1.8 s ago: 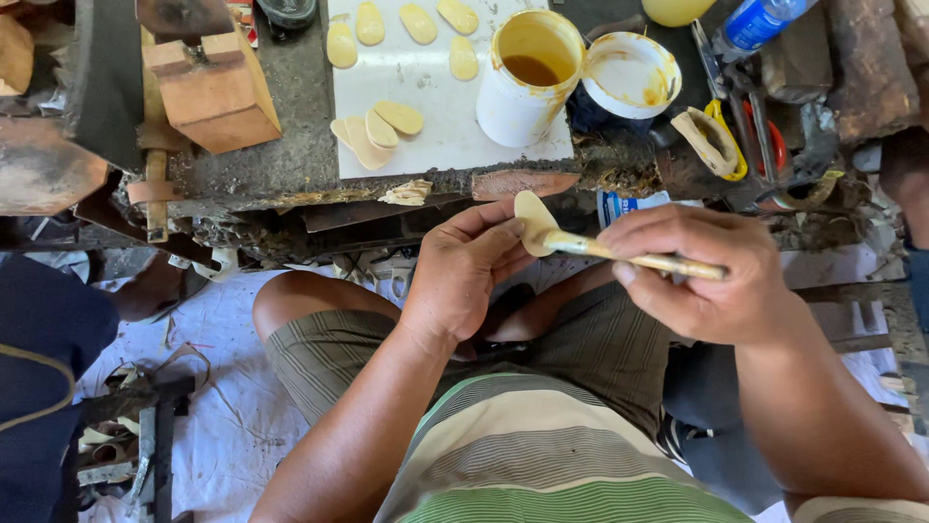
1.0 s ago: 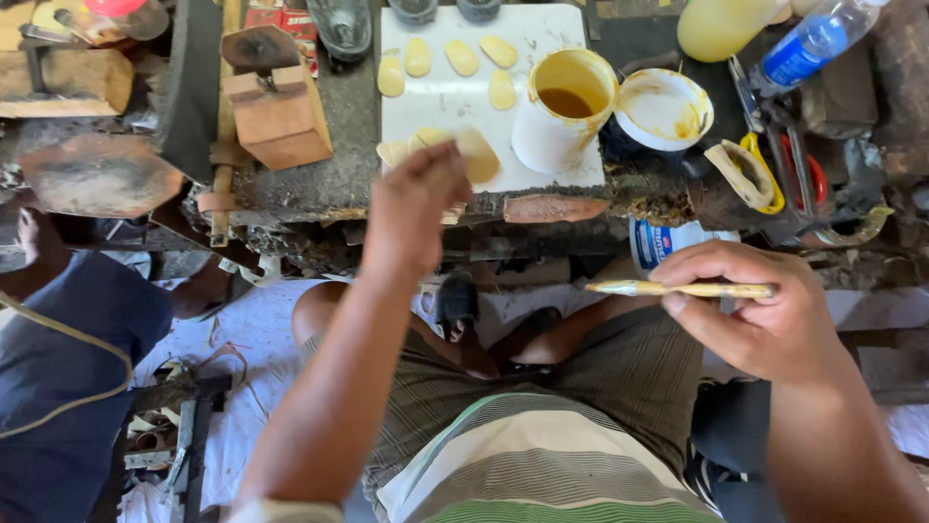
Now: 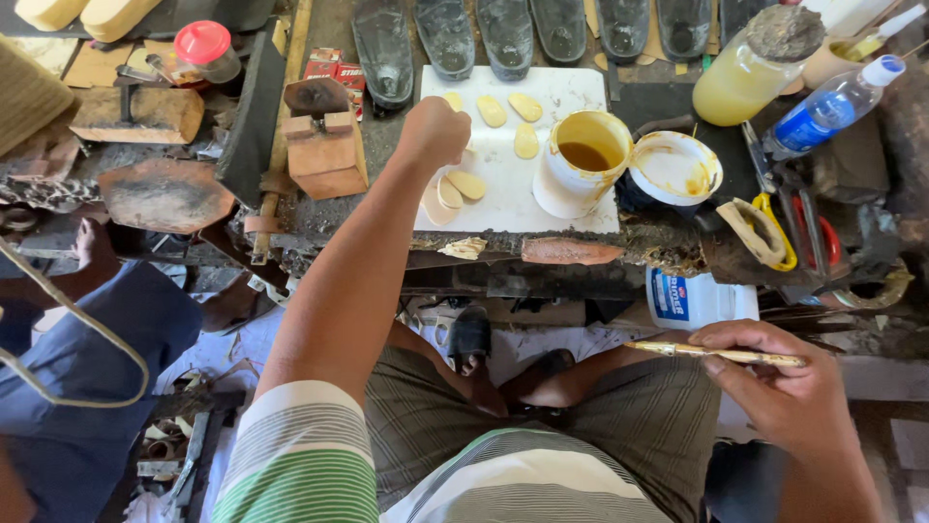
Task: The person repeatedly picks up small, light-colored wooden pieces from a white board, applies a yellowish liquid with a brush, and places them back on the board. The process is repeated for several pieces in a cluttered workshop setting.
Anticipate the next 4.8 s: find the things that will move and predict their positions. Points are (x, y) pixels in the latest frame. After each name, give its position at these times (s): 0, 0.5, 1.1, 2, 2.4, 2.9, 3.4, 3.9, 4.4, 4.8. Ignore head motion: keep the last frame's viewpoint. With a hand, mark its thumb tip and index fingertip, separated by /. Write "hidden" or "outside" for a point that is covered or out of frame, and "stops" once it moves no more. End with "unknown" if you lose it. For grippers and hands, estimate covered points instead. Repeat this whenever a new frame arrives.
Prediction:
wooden-handled glue brush: (716, 353) (684, 334) (620, 269) (680, 289) (637, 293) (695, 329) (662, 323) (671, 310) (686, 332) (689, 333)
small pale oval wooden piece: (466, 153) (482, 155) (486, 145) stops
small pale oval wooden piece: (466, 185) (466, 185) (466, 185) (497, 150) (577, 268) (572, 276) (575, 270) (585, 277) (595, 301) (604, 319)
left hand: (451, 129)/(454, 146) (465, 128)/(459, 134) (473, 123)/(475, 128) (491, 146)/(506, 144) (560, 264)/(573, 263) (559, 264)/(571, 265) (562, 264)/(577, 260) (560, 274)/(589, 252) (574, 324)/(598, 279) (581, 325)/(601, 293)
right hand: (709, 361)/(703, 346) (678, 342)/(673, 323) (610, 276)/(609, 262) (671, 295)/(675, 276) (626, 298)/(633, 284) (671, 335)/(678, 321) (654, 328)/(657, 315) (659, 315)/(664, 304) (677, 343)/(681, 332) (678, 349)/(688, 336)

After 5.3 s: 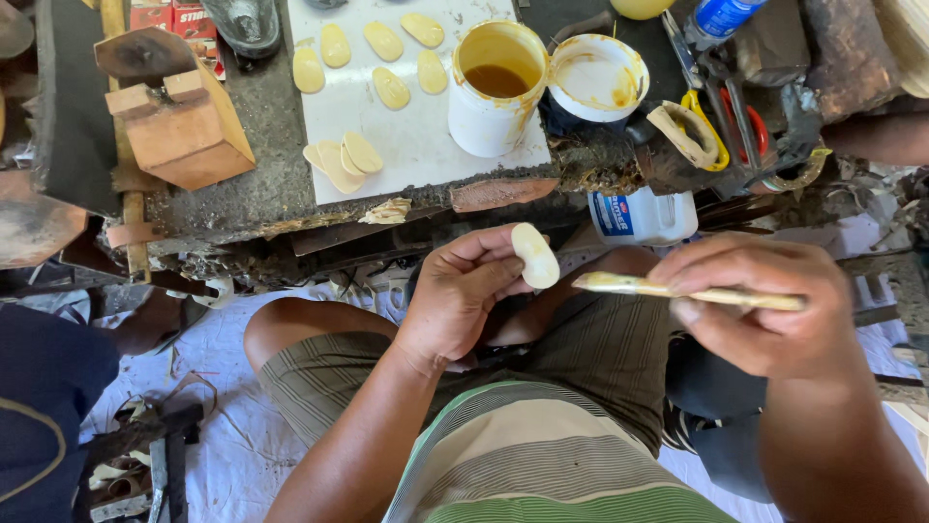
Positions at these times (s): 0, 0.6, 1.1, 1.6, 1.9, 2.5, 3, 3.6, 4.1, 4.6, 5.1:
wooden-handled glue brush: (688, 292) (653, 238) (633, 265) (656, 254) (673, 259) (656, 264) (677, 275) (506, 190) (471, 154) (472, 146) (478, 145)
small pale oval wooden piece: (534, 256) (554, 238) (553, 228) (555, 234) (546, 228) (538, 226) (483, 198) (428, 124) (424, 133) stops
left hand: (522, 263)/(528, 234) (538, 245)/(547, 217) (520, 241)/(549, 208) (533, 230)/(547, 215) (520, 223)/(532, 210) (516, 223)/(530, 207) (463, 185)/(482, 171) (405, 119)/(417, 108) (387, 98)/(395, 86) (409, 158)/(426, 146) (397, 151)/(405, 141)
right hand: (667, 301)/(672, 283) (637, 249)/(643, 227) (620, 268)/(620, 258) (648, 265)/(653, 249) (655, 272)/(660, 258) (646, 285)/(652, 268) (657, 290)/(658, 279) (496, 194)/(490, 178) (459, 159)/(455, 145) (466, 150)/(468, 135) (475, 147)/(476, 135)

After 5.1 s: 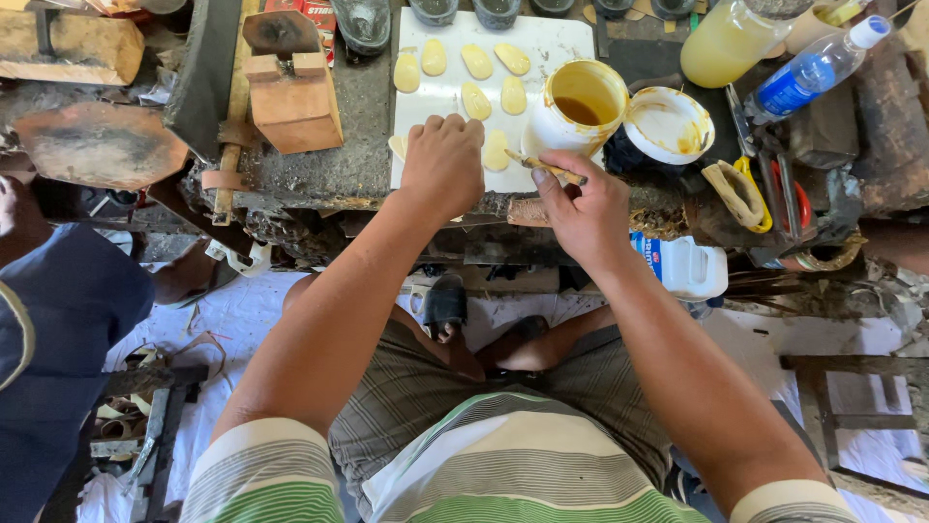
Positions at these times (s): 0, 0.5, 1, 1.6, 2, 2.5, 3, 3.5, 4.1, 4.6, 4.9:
wooden-handled glue brush: (546, 167) (560, 177) (510, 167) (529, 193) (644, 235) (684, 224) (700, 222) (631, 353) (620, 356) stops
small pale oval wooden piece: (438, 148) (438, 148) (438, 148) (438, 148) (438, 148) (438, 148) (427, 147) (483, 313) (483, 329) stops
left hand: (465, 161)/(473, 154) (451, 192)/(458, 170) (482, 243)/(488, 205) (487, 203)/(488, 153) (409, 125)/(398, 108) (445, 165)/(436, 108) (443, 143)/(445, 132) (481, 302)/(485, 296) (487, 310)/(487, 315) (483, 322)/(484, 323) (486, 322)/(484, 324)
right hand: (543, 168)/(546, 158) (555, 177)/(556, 161) (502, 169)/(498, 154) (526, 191)/(518, 178) (633, 241)/(632, 223) (680, 227)/(683, 209) (707, 228)/(704, 211) (656, 340)/(644, 339) (633, 341)/(625, 344) stops

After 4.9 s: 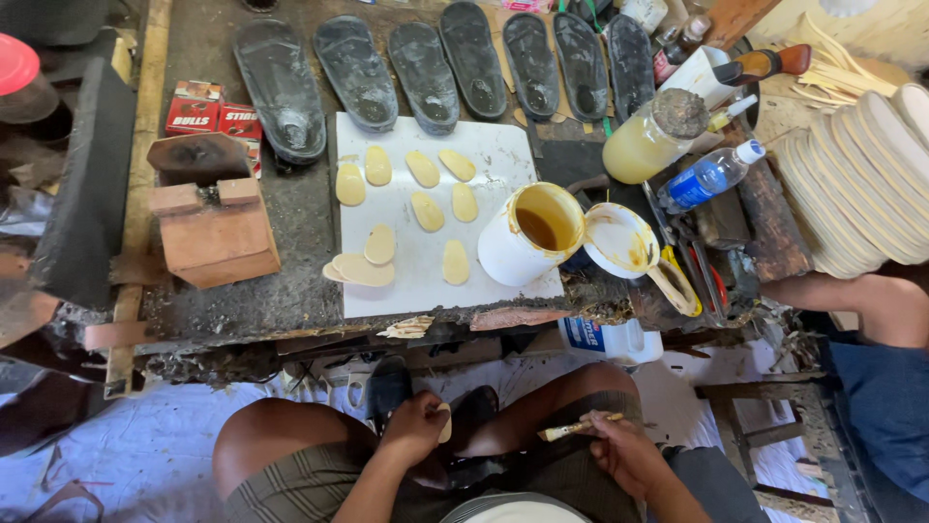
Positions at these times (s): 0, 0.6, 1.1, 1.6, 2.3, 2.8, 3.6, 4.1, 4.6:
wooden-handled glue brush: (581, 426) (575, 420) (570, 426) (575, 425) (580, 426) (574, 412) (525, 395) (681, 368) (717, 142)
small pale oval wooden piece: (443, 423) (394, 275) (365, 265) (360, 260) hidden hidden hidden hidden hidden
bunch of pale oval wooden pieces: (363, 263) (363, 263) (363, 263) (366, 246) (496, 447) (487, 445) (516, 439) (641, 417) (674, 197)
left hand: (445, 409)/(443, 410) (406, 298)/(409, 277) (372, 272)/(367, 240) (369, 268)/(367, 246) (488, 432)/(497, 431) (475, 430)/(483, 431) (513, 448)/(528, 433) (614, 431)/(587, 380) (381, 433)/(360, 400)
right hand: (593, 409)/(580, 414) (586, 404)/(575, 410) (587, 410)/(571, 412) (590, 410)/(576, 412) (593, 410)/(580, 413) (560, 417)/(554, 386) (513, 442)/(514, 395) (626, 429)/(660, 377) (656, 223)/(695, 157)

